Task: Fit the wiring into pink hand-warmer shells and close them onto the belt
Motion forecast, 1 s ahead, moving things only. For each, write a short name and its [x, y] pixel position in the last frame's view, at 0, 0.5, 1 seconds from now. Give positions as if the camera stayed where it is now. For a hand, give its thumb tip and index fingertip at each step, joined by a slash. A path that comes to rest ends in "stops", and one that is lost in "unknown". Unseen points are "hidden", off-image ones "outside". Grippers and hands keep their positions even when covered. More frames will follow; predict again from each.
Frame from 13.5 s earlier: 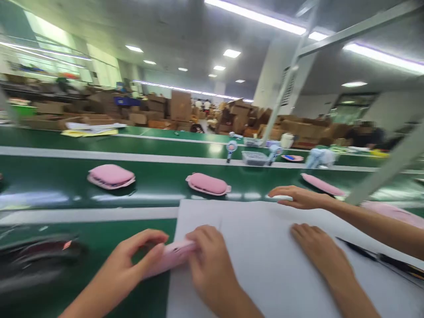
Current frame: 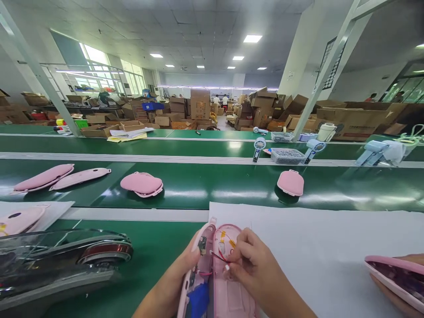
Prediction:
pink hand-warmer shell with wiring and blue battery: [213, 272] [217, 279] [216, 285]
right hand: [235, 265]/[236, 268] [227, 271]/[230, 265] [222, 263]/[212, 274]

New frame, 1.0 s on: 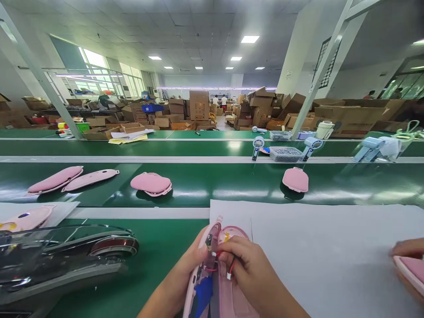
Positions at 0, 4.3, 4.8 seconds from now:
pink hand-warmer shell with wiring and blue battery: [217, 274] [219, 269] [224, 253]
right hand: [223, 254]/[214, 264] [220, 254]/[226, 273] unknown

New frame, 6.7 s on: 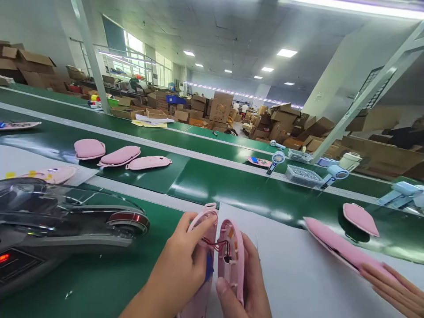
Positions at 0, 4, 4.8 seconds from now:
pink hand-warmer shell with wiring and blue battery: [217, 263] [222, 270] [225, 273]
left hand: [199, 240]/[219, 219] [214, 227]/[220, 211] [214, 237]/[220, 212]
right hand: [220, 255]/[239, 217] [245, 242]/[233, 224] [242, 252]/[232, 224]

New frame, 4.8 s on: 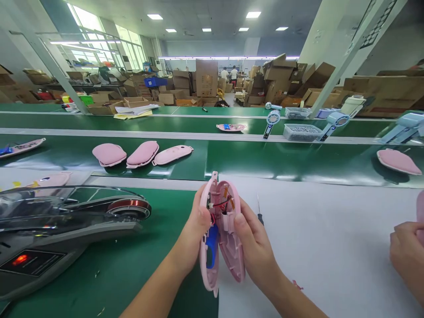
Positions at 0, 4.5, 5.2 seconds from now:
pink hand-warmer shell with wiring and blue battery: [221, 231] outside [253, 315]
right hand: [235, 211]/[225, 190] outside outside/[258, 302]

